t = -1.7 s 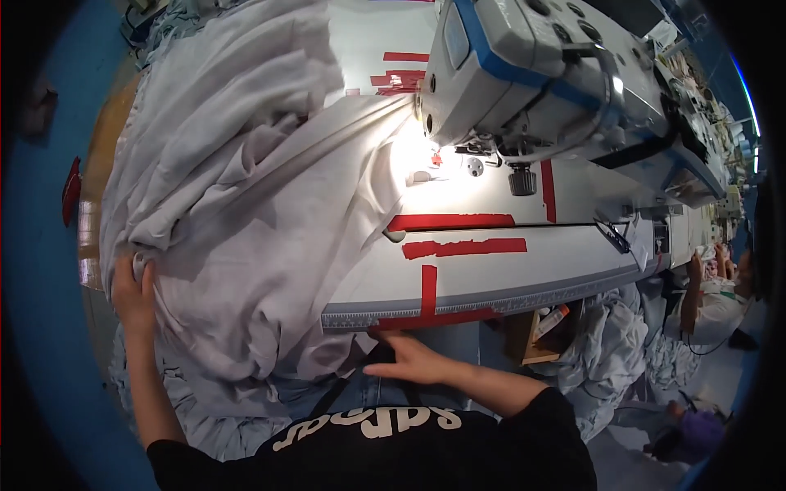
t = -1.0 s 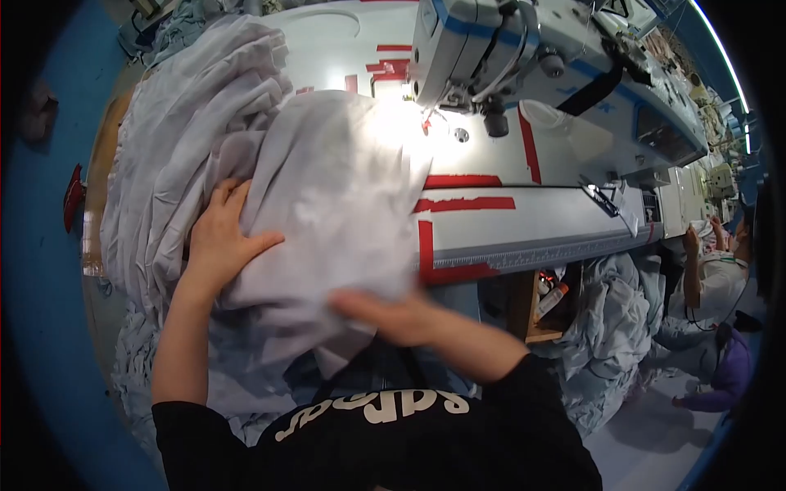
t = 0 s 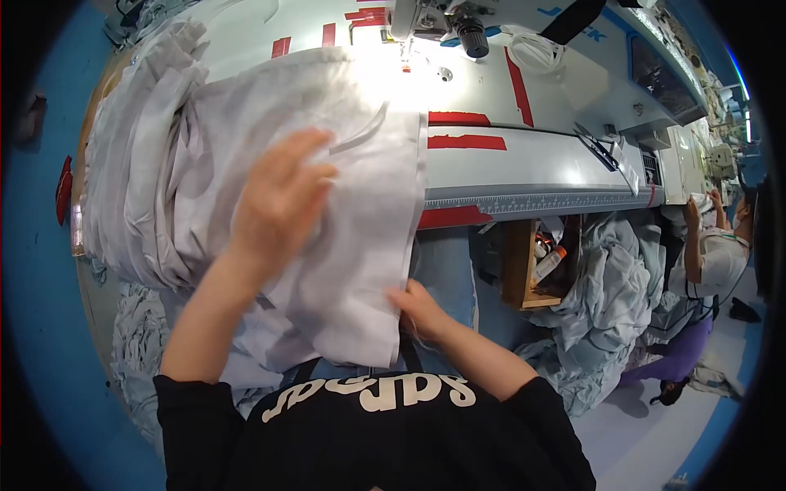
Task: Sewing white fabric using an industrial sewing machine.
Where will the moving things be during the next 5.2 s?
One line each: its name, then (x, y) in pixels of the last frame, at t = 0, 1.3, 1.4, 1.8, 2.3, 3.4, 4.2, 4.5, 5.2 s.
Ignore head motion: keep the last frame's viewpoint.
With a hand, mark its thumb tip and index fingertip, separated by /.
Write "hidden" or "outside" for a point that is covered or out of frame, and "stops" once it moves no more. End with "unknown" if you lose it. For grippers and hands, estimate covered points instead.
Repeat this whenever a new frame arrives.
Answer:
large white fabric: (276, 196) (313, 161) (310, 156) (314, 134) (294, 132) (277, 188) (283, 156) (323, 132) (320, 94)
left hand: (317, 189)/(319, 176) (358, 44)/(351, 35) (364, 38)/(353, 31) (360, 6)/(345, 9) (254, 187)/(226, 151) (409, 324)/(382, 300) (419, 237)/(408, 237) (368, 30)/(357, 24) outside
right hand: (376, 297)/(359, 291) (423, 283)/(410, 272) (424, 278)/(413, 269) (424, 253)/(414, 243) (412, 229)/(405, 210) (368, 362)/(372, 356) (421, 290)/(405, 279) (416, 291)/(403, 284) (419, 230)/(407, 225)

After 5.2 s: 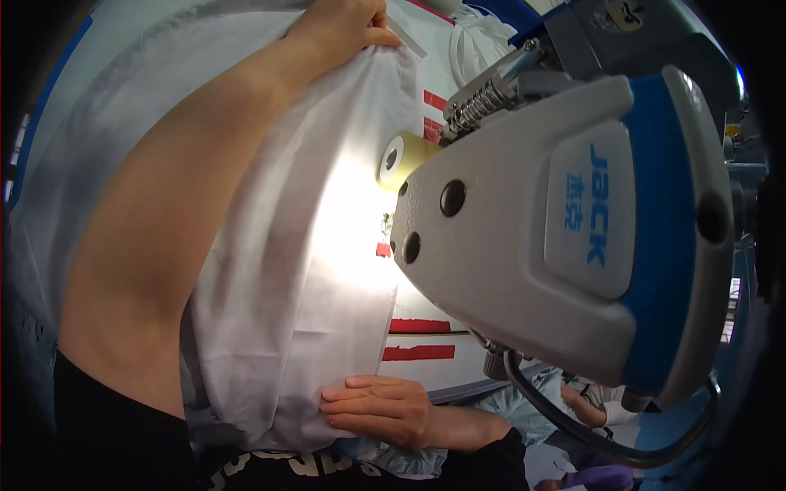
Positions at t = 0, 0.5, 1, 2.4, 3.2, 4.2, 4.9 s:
large white fabric: (258, 227) (226, 229) (192, 252) (183, 308) (188, 288) (246, 297) (267, 230)
left hand: (393, 42)/(369, 36) (392, 78)/(380, 27) (126, 117)/(119, 105) (305, 434)/(286, 441) outside (338, 174)/(353, 134) (383, 50)/(363, 44)
right hand: (343, 426)/(331, 417) (353, 385)/(343, 385) (364, 382)/(375, 357) (269, 460)/(263, 451) (297, 460)/(289, 457) (329, 441)/(315, 435) (338, 431)/(325, 424)

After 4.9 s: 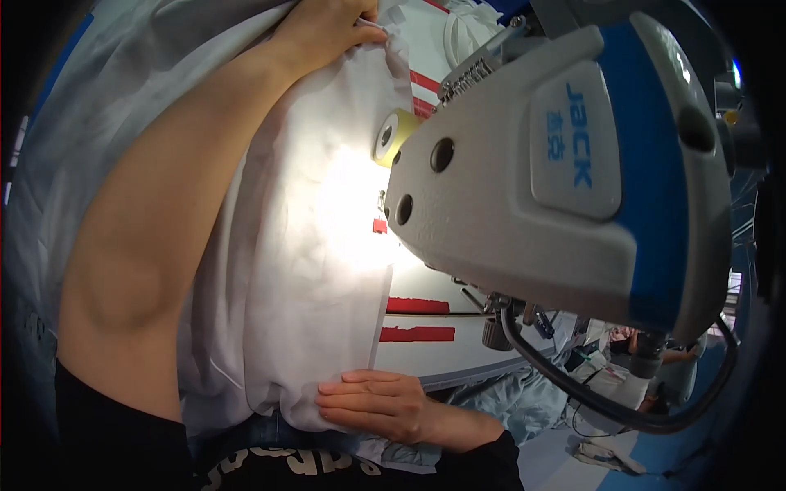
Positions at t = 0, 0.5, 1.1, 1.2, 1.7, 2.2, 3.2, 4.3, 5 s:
large white fabric: (264, 209) (248, 185) (191, 244) (200, 244) (183, 235) (176, 257) (180, 249) (181, 247) (185, 216)
left hand: (379, 38)/(359, 32) (383, 5)/outside (119, 122)/(110, 108) (152, 73)/(146, 60) (143, 76)/(137, 65) (302, 433)/(288, 433) (301, 426)/(288, 428) (315, 454)/(293, 454) (331, 210)/(340, 190)
right hand: (336, 418)/(323, 410) (351, 378)/(335, 375) (349, 361)/(342, 348) (439, 386)/(422, 324) (264, 454)/(259, 433) (259, 448)/(261, 437) (266, 445)/(275, 443) (288, 442)/(298, 444) (320, 416)/(309, 409)

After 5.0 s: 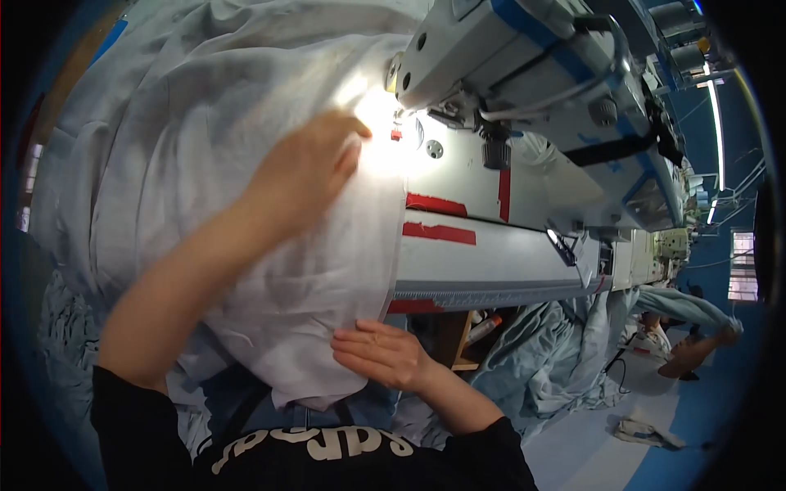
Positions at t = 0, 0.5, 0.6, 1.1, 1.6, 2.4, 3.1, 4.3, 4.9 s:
large white fabric: (227, 178) (295, 140) (294, 132) (282, 110) (228, 121) (212, 176) (214, 172) (217, 145) (281, 112)
left hand: (351, 149)/(357, 136) (388, 32)/(367, 29) (387, 21)/(366, 21) outside (144, 163)/(131, 145) (202, 231)/(208, 161) (313, 371)/(297, 374) (357, 336)/(343, 333) (384, 16)/(361, 12)
right hand: (351, 360)/(340, 353) (370, 345)/(358, 332) (375, 333)/(361, 323) (380, 269)/(365, 268) (370, 278)/(358, 260) (291, 408)/(281, 384) (290, 407)/(318, 417) (355, 360)/(335, 344) (358, 351)/(347, 340)

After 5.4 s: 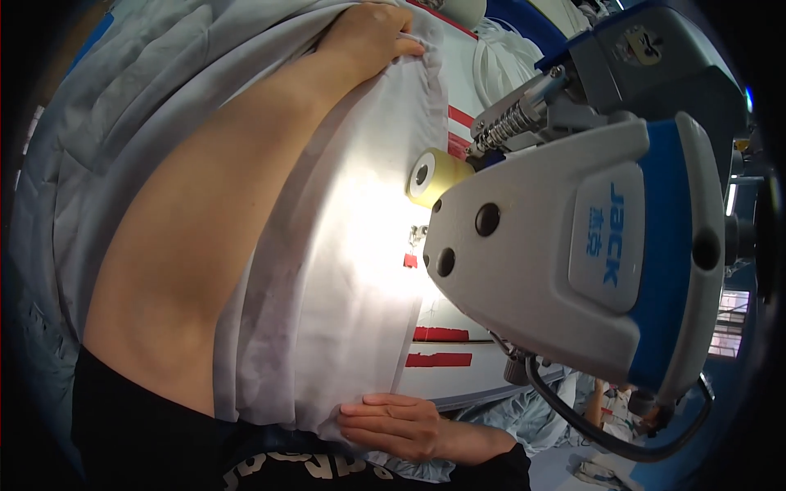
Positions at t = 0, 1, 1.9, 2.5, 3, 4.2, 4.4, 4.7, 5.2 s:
large white fabric: (282, 215) (206, 299) (188, 305) (178, 306) (243, 330) (264, 255) (227, 297) (234, 326) (250, 367)
left hand: (420, 50)/(394, 37) (155, 103)/(145, 85) (316, 451)/(299, 457) (311, 470)/(306, 467) (381, 181)/(380, 158) (390, 62)/(375, 46) (376, 219)/(370, 124) (193, 351)/(175, 327) (286, 411)/(272, 349)
right hand: (359, 436)/(344, 423) (325, 447)/(324, 407) (279, 471)/(290, 468) (406, 412)/(432, 399) (335, 457)/(323, 451) (347, 437)/(339, 435) (347, 442)/(336, 441) (350, 430)/(341, 428) outside/(288, 464)

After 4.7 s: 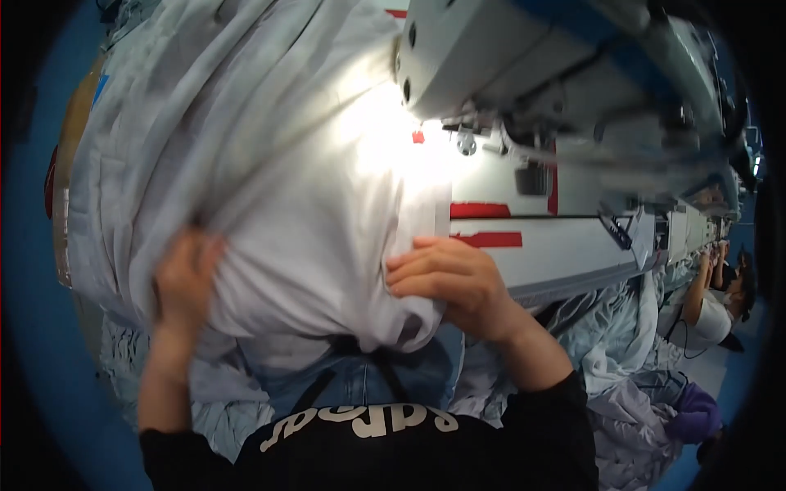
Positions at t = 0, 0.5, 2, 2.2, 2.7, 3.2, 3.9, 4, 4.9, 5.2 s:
large white fabric: (258, 178) (279, 223) (246, 217) (244, 215) (311, 182) (304, 139) (312, 113) (284, 130) (270, 145) (267, 122)
left hand: (224, 237)/(206, 219) (318, 255)/(281, 145) (403, 358)/(387, 364) (404, 373)/(391, 371) (380, 50)/(362, 39) outside outside outside (254, 133)/(240, 119) (259, 92)/(243, 81)
right hand: (420, 304)/(405, 295) (361, 412)/(347, 373) (372, 411)/(373, 400) (420, 392)/(412, 383) (413, 361)/(405, 355) (425, 341)/(412, 334) (427, 239)/(421, 240) (421, 238)/(417, 237) (439, 270)/(428, 263) (438, 236)/(429, 231)

